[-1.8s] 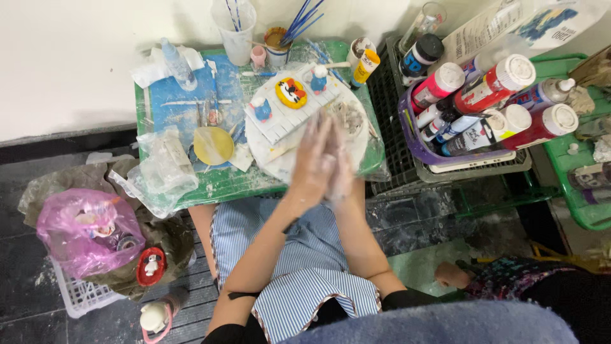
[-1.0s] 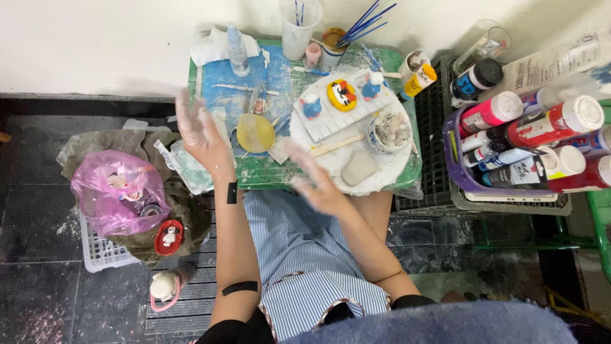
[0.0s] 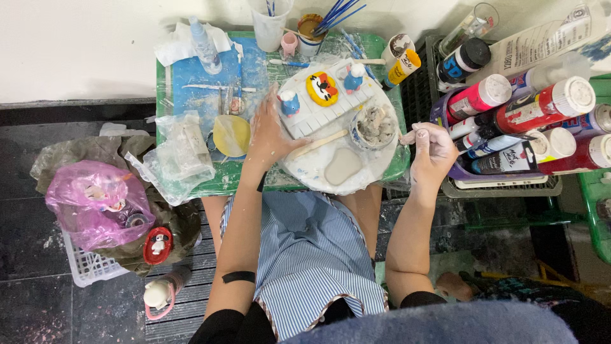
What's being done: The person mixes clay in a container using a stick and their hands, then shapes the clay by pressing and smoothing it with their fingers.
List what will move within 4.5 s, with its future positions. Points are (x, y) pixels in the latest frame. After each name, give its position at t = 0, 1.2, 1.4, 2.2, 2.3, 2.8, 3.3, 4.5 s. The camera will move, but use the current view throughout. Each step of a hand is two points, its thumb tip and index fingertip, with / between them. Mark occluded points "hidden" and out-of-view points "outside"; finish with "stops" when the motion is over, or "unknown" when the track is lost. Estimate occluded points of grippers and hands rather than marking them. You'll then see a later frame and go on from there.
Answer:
grey clay slab: (343, 167) (343, 167) (343, 167) (343, 167) (343, 167) (343, 167) (343, 167) (327, 159)
small wooden stirring stick: (377, 122) (377, 122) (375, 126) (384, 135) (385, 134) (395, 127) stops
left hand: (309, 142)/(272, 83) (333, 181)/(319, 139) (348, 188)/(336, 140) (333, 194)/(324, 146) (330, 190)/(322, 149) (315, 188)/(309, 147) (263, 167)/(289, 134) (316, 181)/(301, 156)
right hand: (421, 129)/(416, 127) (379, 137)/(388, 115) (375, 124)/(378, 116) (384, 134)/(378, 128) (384, 134)/(378, 128) (383, 145)/(387, 128) (435, 171)/(428, 142) (344, 182)/(349, 160)

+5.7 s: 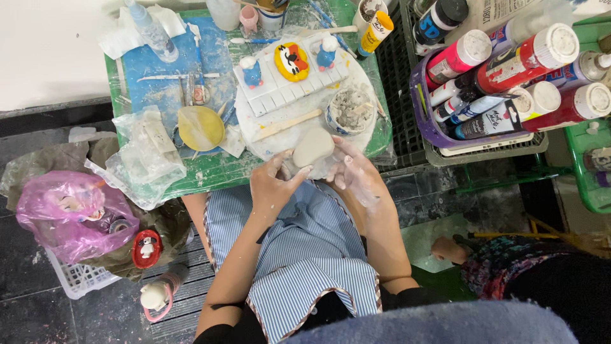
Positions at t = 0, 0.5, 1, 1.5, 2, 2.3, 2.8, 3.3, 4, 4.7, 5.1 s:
grey clay slab: (313, 148) (313, 147) (309, 142) (297, 147) (308, 148) (302, 142) (300, 141) (295, 139) (306, 145) stops
left hand: (308, 171)/(292, 151) (299, 169)/(289, 139) (318, 168)/(305, 122) (307, 165)/(297, 132) (319, 161)/(303, 133) (310, 154)/(300, 129) (305, 152)/(297, 128) (303, 150)/(294, 125) (317, 159)/(303, 131) (324, 163)/(308, 132) (321, 163)/(306, 132)
right hand: (348, 155)/(333, 139) (344, 148)/(325, 141) (335, 146)/(320, 144) (335, 160)/(326, 136) (331, 166)/(341, 136) (313, 182)/(334, 142) (317, 185)/(341, 143) (329, 183)/(348, 143) (341, 184)/(344, 155) (346, 170)/(348, 139) (361, 179)/(355, 154)

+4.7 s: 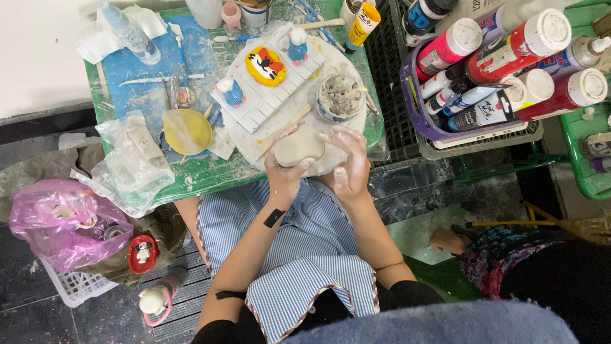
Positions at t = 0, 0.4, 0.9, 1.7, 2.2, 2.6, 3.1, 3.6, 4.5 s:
left hand: (314, 160)/(297, 129) (312, 160)/(296, 129) (302, 156)/(291, 131) (306, 162)/(300, 139) (302, 160)/(296, 135) (307, 161)/(298, 131) (302, 168)/(292, 128) (305, 159)/(298, 126) (315, 164)/(301, 127)
right hand: (335, 167)/(337, 135) (351, 176)/(345, 150) (309, 168)/(346, 126) (317, 169)/(338, 120) (334, 150)/(334, 148) (330, 153)/(328, 142) (312, 163)/(320, 126) (315, 159)/(320, 125) (321, 162)/(322, 129)

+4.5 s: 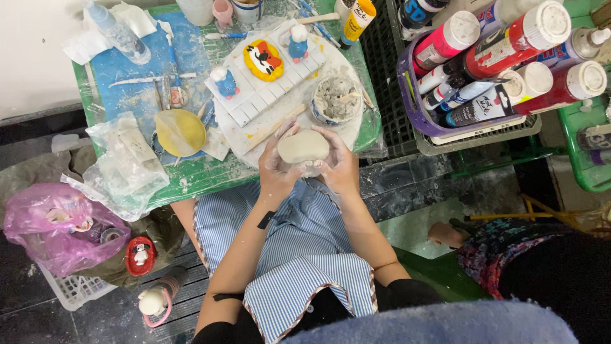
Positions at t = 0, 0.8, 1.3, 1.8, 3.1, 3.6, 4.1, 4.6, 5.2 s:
left hand: (311, 164)/(296, 127) (314, 166)/(296, 126) (312, 168)/(270, 120) (310, 170)/(280, 124) (300, 161)/(288, 128) (307, 167)/(292, 134) (311, 167)/(298, 136) (307, 165)/(292, 133) (299, 159)/(283, 133)
right hand: (316, 162)/(317, 128) (313, 167)/(320, 127) (312, 169)/(328, 129) (313, 169)/(330, 130) (316, 172)/(328, 124) (312, 173)/(310, 143) (324, 167)/(318, 142) (334, 163)/(335, 136) (300, 167)/(328, 126)

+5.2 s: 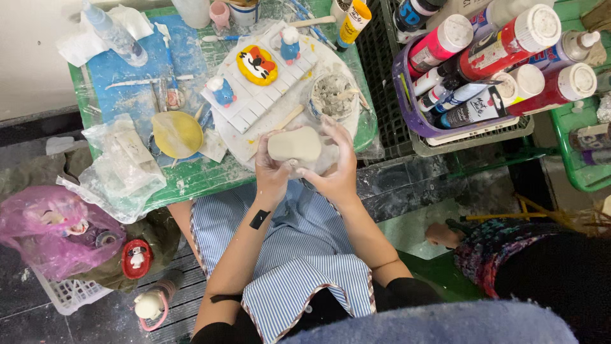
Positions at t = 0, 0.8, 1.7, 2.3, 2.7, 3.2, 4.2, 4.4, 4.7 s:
grey clay slab: (294, 145) (291, 142) (291, 138) (292, 142) (288, 140) (292, 141) (269, 141) (269, 142) (273, 145)
left hand: (297, 161)/(281, 134) (291, 155)/(276, 135) (288, 151)/(278, 134) (286, 152)/(278, 133) (282, 151)/(268, 129) (288, 153)/(275, 133) (244, 139)/(273, 131) (243, 140)/(273, 131) (248, 146)/(275, 135)
right hand: (298, 168)/(326, 127) (296, 155)/(316, 133) (312, 150)/(319, 137) (299, 157)/(336, 133) (321, 147)/(337, 136) (306, 157)/(333, 135) (316, 150)/(319, 145) (308, 154)/(314, 142) (294, 158)/(302, 138)

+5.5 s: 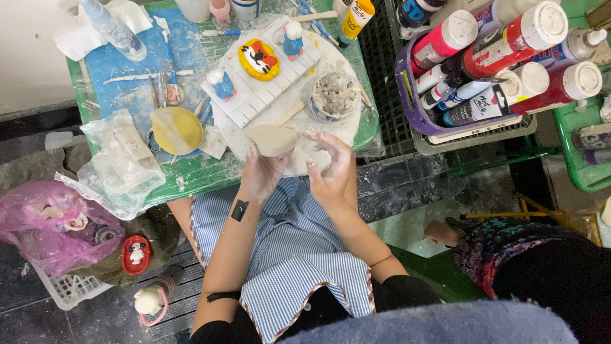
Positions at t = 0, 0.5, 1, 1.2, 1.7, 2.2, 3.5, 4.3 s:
grey clay slab: (272, 140) (270, 133) (296, 148) (305, 150) (310, 148) (311, 147) (310, 148) (297, 150)
left hand: (249, 144)/(271, 130) (264, 144)/(265, 130) (304, 165)/(276, 141) (313, 170)/(290, 146) (314, 186)/(283, 158) (317, 175)/(300, 155) (318, 180)/(295, 152) (312, 171)/(258, 126)
right hand: (308, 156)/(324, 134) (312, 165)/(324, 143) (333, 148)/(315, 113) (344, 138)/(312, 116) (347, 127)/(310, 113) (346, 125)/(309, 112) (350, 129)/(313, 113) (357, 147)/(327, 112)

